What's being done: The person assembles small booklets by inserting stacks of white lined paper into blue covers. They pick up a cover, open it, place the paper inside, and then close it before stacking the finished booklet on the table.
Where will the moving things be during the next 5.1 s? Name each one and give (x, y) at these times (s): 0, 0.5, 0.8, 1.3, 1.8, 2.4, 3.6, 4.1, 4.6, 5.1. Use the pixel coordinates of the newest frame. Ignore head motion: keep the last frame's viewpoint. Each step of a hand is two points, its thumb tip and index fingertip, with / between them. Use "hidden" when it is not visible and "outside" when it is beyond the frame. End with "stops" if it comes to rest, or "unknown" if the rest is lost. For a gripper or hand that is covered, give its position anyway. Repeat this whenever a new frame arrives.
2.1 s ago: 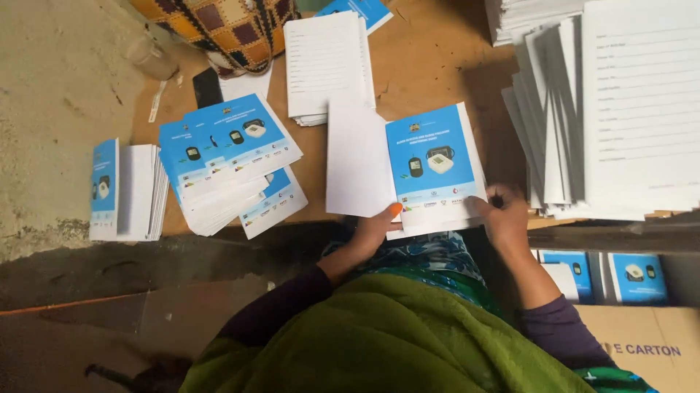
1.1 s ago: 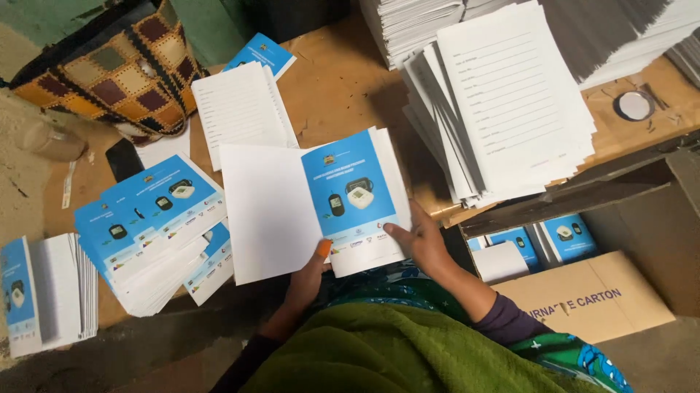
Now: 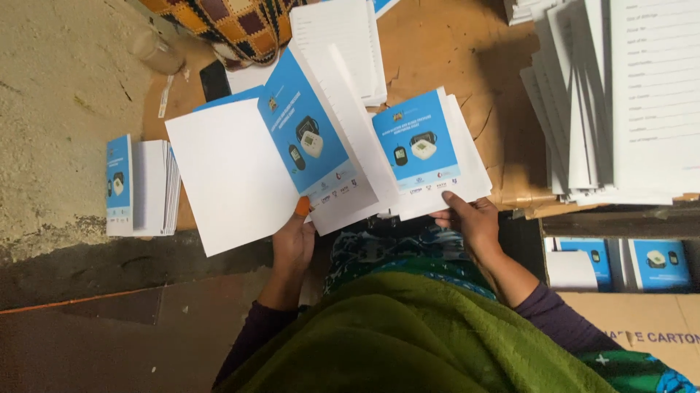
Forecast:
small stack of blue booklets: (429, 155) (465, 120) (453, 64) (445, 51) stops
blue booklet cover: (232, 175) (203, 174) (222, 180) (316, 160) (350, 164) (401, 174) (438, 181) (435, 182) (416, 193) (409, 186)
blue booklet cover: (314, 142) (288, 137) (314, 147) (405, 165) (432, 171) (529, 160) (529, 160) hidden hidden hidden
white lined paper set: (658, 93) (658, 93) (658, 93) (658, 93) (658, 93) (692, 69) outside (451, 167) hidden hidden
left hand: (299, 194)/(308, 180) (280, 196)/(289, 181) (300, 201)/(302, 185) (372, 205)/(362, 201) (348, 197)/(344, 186) (379, 203)/(387, 211) (404, 210)/(401, 196) (411, 215)/(416, 205) (422, 243)/(424, 203) (262, 151)/(235, 158)
right hand: (448, 194)/(449, 197) (487, 165)/(496, 160) (475, 106)/(487, 100) (459, 140)/(461, 151) (462, 176)/(466, 165) (597, 157)/(651, 116) (690, 149)/(685, 147) (414, 230)/(410, 211) (511, 187)/(511, 171) (461, 215)/(456, 204)

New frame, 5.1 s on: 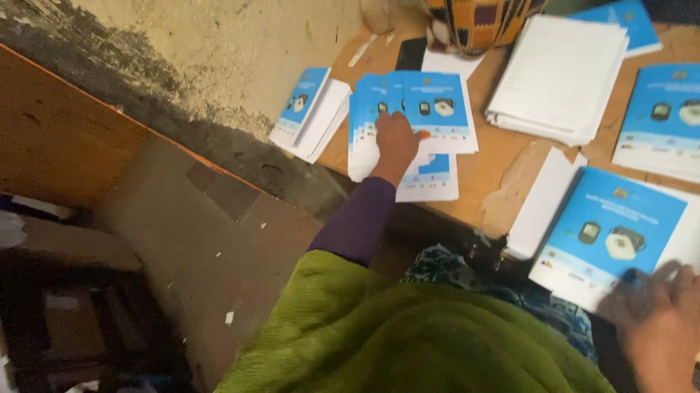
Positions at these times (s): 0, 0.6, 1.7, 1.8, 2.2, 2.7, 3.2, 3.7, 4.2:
blue booklet cover: (607, 238) (631, 244) outside stops
blue booklet cover: (437, 111) (419, 94) (621, 229) (622, 230) (629, 228) (607, 228) (573, 205) (545, 176) (549, 172)
blue booklet cover: hidden hidden hidden hidden hidden (621, 253) (639, 261) (617, 238) (594, 228)
left hand: (430, 132)/(402, 126) (406, 142)/(382, 117) (620, 282)/(607, 246) (634, 291)/(611, 244) (632, 294)/(619, 255) (639, 294)/(610, 233) (591, 247)/(589, 226) (555, 220)/(566, 211) (561, 219)/(568, 211)
right hand: (615, 298)/(618, 284) (629, 298)/(640, 257) (641, 288)/(644, 275) (627, 288)/(634, 278) (620, 281)/(621, 279) (622, 275)/(619, 280) outside outside (651, 290)/(665, 253)

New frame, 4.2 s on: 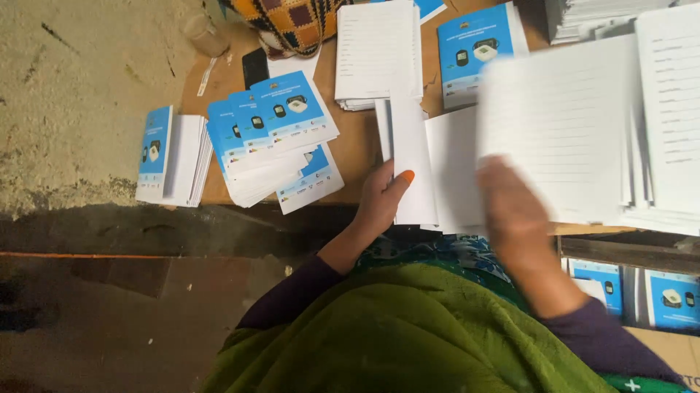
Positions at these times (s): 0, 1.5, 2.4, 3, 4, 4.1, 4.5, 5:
blue booklet cover: (386, 136) (455, 181) (453, 178) (492, 165) (484, 175) (474, 177) (477, 177) (483, 178)
blue booklet cover: (271, 115) (271, 115) (271, 115) (271, 115) (271, 115) (271, 115) (271, 115) (243, 122)
white lined paper set: (672, 104) outside (607, 128) hidden hidden hidden hidden hidden
left hand: (410, 173)/(414, 163) (404, 187)/(417, 157) (410, 188)/(415, 167) (480, 240)/(490, 184) (281, 156)/(255, 156) (266, 158)/(236, 156) (262, 142)/(248, 139) (284, 146)/(279, 138)
right hand: (492, 201)/(486, 168) (687, 165)/outside (564, 175)/(582, 207) (554, 206)/(542, 185) (490, 222)/(487, 204) (483, 227)/(481, 209) (484, 224)/(487, 199) (488, 227)/(491, 203)

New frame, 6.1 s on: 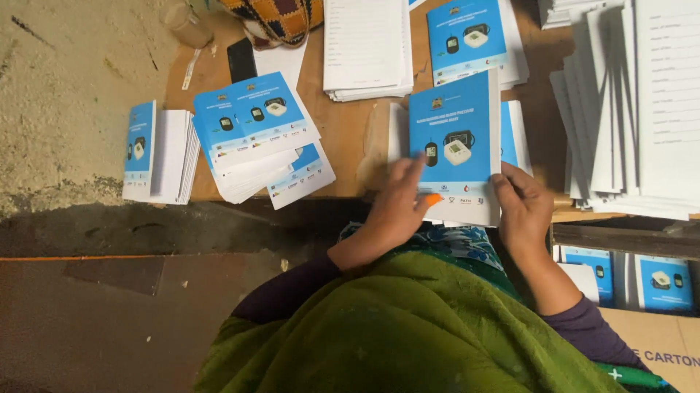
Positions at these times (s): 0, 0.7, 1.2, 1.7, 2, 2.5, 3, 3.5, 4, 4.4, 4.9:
blue booklet cover: (452, 151) (431, 146) (428, 148) (432, 145) (425, 132) (400, 127) (390, 132) (418, 151) (331, 108) (443, 148) (410, 161)
blue booklet cover: hidden hidden (446, 149) (453, 151) (466, 167) (453, 159) (445, 158) (467, 155) (466, 157) (463, 133) (459, 102)
white lined paper set: (669, 93) (669, 93) (669, 93) (669, 93) (669, 93) outside (569, 105) hidden hidden hidden hidden
left hand: (435, 198)/(421, 154) (446, 189)/(438, 127) (447, 183)/(441, 157) (435, 177)/(430, 135) (438, 173)/(432, 152) (413, 169)/(419, 160) (409, 168)/(409, 150) (432, 173)/(432, 146) (341, 151)/(343, 110) (388, 162)/(394, 134) (394, 169)/(401, 142)
right hand: (495, 178)/(492, 166) (461, 187)/(462, 187) (457, 191)/(459, 193) (473, 200)/(466, 187) (553, 164)/(560, 142) (674, 160)/(684, 139) (522, 191)/(503, 167) (486, 201)/(476, 170) (485, 198)/(476, 177) (632, 155)/(679, 113) (679, 149)/(699, 112)

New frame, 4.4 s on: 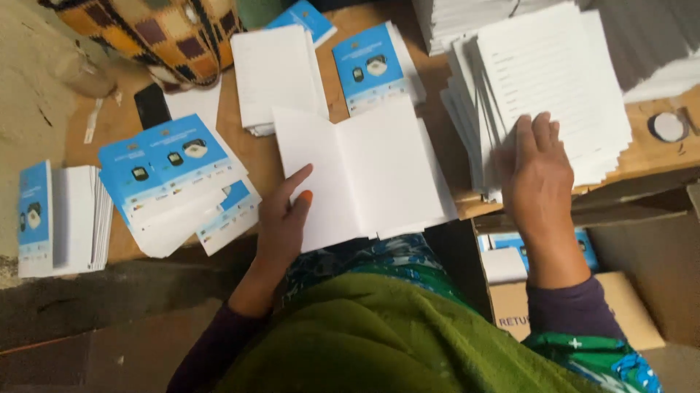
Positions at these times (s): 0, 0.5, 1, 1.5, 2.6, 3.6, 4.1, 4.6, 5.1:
blue booklet cover: (345, 175) (325, 188) (321, 179) (344, 165) (239, 149) (333, 181) (328, 179) (353, 165) (329, 175)
blue booklet cover: (374, 154) (364, 128) (364, 128) hidden hidden hidden hidden hidden hidden
blue booklet cover: hidden (371, 185) (346, 184) (352, 154) (386, 173) (371, 128) (371, 128) hidden hidden
blue booklet cover: hidden hidden hidden hidden hidden (374, 179) (345, 181) (368, 157) (382, 170)
white lined paper set: (541, 85) (540, 84) (395, 175) (393, 153) hidden hidden hidden hidden hidden
white lined paper set: hidden hidden (523, 103) (523, 103) (523, 103) (549, 90) (385, 177) (397, 160) hidden
left hand: (307, 193)/(309, 166) (317, 198)/(320, 172) (321, 198)/(314, 164) (363, 212)/(359, 173) (201, 195)/(187, 151) (317, 212)/(320, 186) (332, 211)/(320, 180) (377, 229)/(365, 190) (331, 207)/(315, 177)
right hand: (503, 154)/(525, 117) (536, 144)/(540, 113) (378, 226)/(370, 207) (376, 189)/(375, 189) (414, 196)/(425, 170) (536, 146)/(544, 143) (366, 239)/(360, 219) (379, 209)/(383, 208) (406, 200)/(426, 168)

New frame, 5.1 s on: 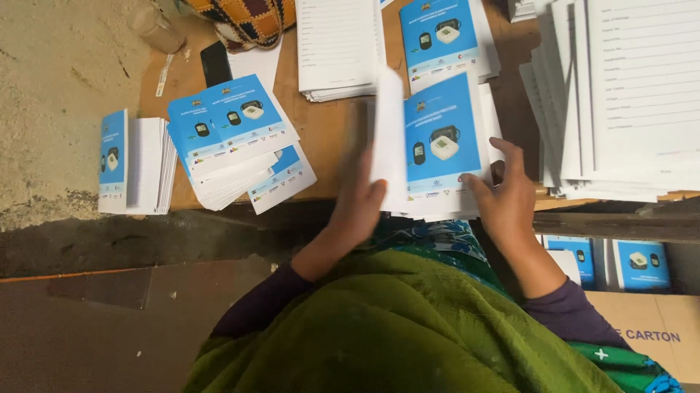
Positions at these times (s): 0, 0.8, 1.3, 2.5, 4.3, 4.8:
blue booklet cover: hidden hidden hidden hidden (412, 178) (414, 149)
blue booklet cover: (387, 142) (413, 149) (411, 153) (441, 155) hidden hidden
blue booklet cover: (443, 144) (482, 126) hidden hidden hidden hidden
white lined paper set: (647, 76) (672, 61) (647, 62) hidden hidden hidden
left hand: (386, 176)/(371, 143) (358, 179)/(356, 141) (362, 185)/(365, 151) (407, 174)/(385, 149) (402, 179)/(388, 164) (398, 161)/(380, 109)
right hand: (466, 179)/(495, 146) (592, 139)/(629, 105) (641, 137)/(647, 123) (477, 177)/(506, 152) (436, 184)/(478, 155) (444, 151)/(486, 86)

